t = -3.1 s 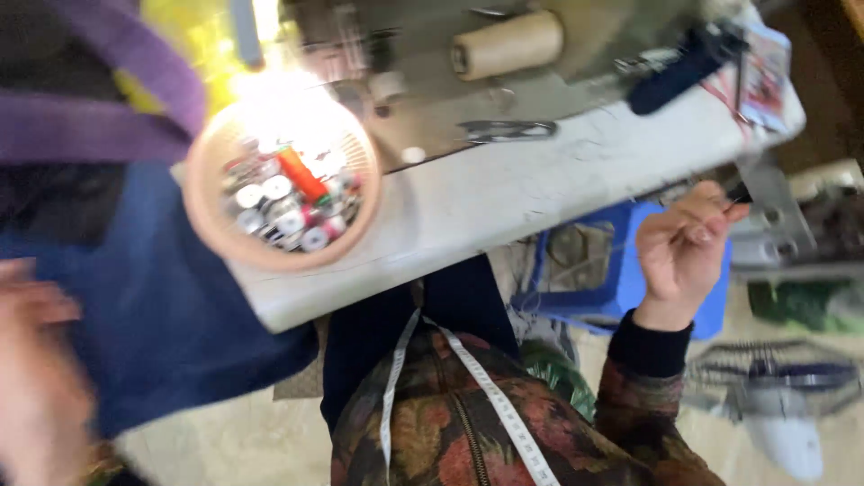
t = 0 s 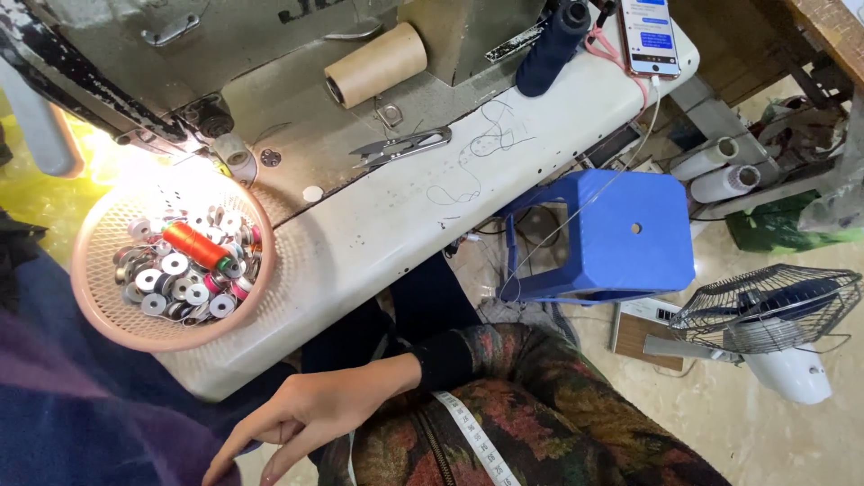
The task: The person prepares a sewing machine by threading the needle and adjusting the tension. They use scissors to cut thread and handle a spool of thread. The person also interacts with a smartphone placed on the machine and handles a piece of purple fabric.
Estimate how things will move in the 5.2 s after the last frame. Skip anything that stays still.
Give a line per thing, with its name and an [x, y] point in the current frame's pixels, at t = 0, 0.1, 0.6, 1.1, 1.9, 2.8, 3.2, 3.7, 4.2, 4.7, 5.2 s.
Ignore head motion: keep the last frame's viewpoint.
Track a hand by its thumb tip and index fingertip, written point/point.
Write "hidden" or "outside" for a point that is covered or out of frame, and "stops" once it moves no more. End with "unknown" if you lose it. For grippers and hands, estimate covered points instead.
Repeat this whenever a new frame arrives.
purple fabric belt with metal buckle: hidden hidden [50, 436] [182, 459] [248, 420] [244, 421] [245, 409] stops
right hand: [273, 481]/[209, 468] [266, 482]/[204, 469] outside [452, 482]/outside [671, 97]/[661, 71] [690, 74]/[690, 49] [695, 83]/[677, 51] [698, 58]/[715, 30] [690, 64]/[668, 37] [686, 35]/[660, 12] [688, 31]/[670, 8]

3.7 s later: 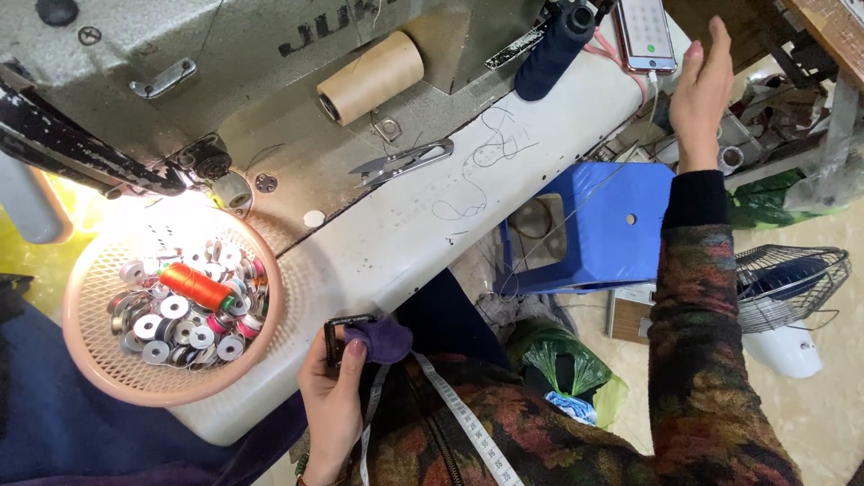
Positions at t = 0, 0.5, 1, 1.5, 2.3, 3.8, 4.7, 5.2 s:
purple fabric belt with metal buckle: [270, 439] [267, 440] [266, 440] [265, 438] [269, 438] [272, 437] [244, 473] [243, 462]
left hand: [356, 337]/[359, 348] [352, 337]/[350, 331] [339, 335]/[338, 324] [337, 336]/[336, 323] [337, 336]/[336, 323] [338, 337]/[339, 318] [400, 231]/[375, 201] [376, 229]/[365, 205]
right hand: [697, 49]/[713, 20] [687, 55]/[664, 27] [682, 25]/[654, 1] [682, 20]/outside [676, 23]/[642, 16] [699, 44]/[657, 36] [545, 151]/[527, 124] [678, 26]/[670, 44]

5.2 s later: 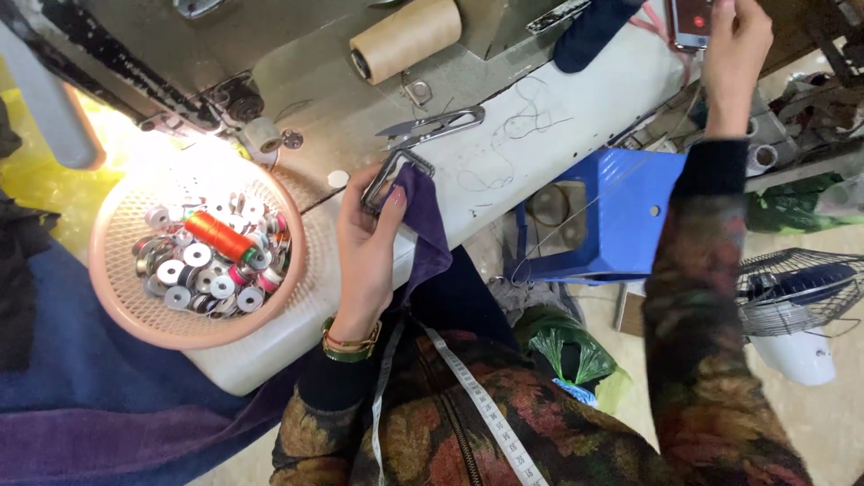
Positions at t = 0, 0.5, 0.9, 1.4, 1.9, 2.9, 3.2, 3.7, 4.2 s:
purple fabric belt with metal buckle: [257, 412] [258, 413] [202, 435] [346, 354] [341, 351] [326, 354] [312, 367] [312, 371] [307, 377]
navy blue thread cone: [594, 31] [594, 31] [594, 31] [594, 31] [594, 31] [557, 45] [546, 48] [541, 59] [541, 59]
pink plastic basket of bobbins: [197, 248] [197, 248] [197, 248] [197, 248] [197, 248] [150, 233] [97, 249] [101, 252] [106, 253]
left hand: [400, 194]/[389, 169] [396, 197]/[377, 183] [385, 187]/[381, 170] [372, 168]/[353, 147] [343, 166]/[334, 145] [337, 170]/[330, 150] [292, 182]/[288, 162] [287, 178]/[259, 158] [288, 178]/[264, 153]
right hand: [730, 4]/[718, 24] outside [689, 1]/[681, 11] [384, 163]/[373, 133] [409, 113]/[388, 131] [568, 69]/[595, 22] [543, 79]/[546, 30] [429, 132]/[419, 95] [313, 159]/[317, 154]

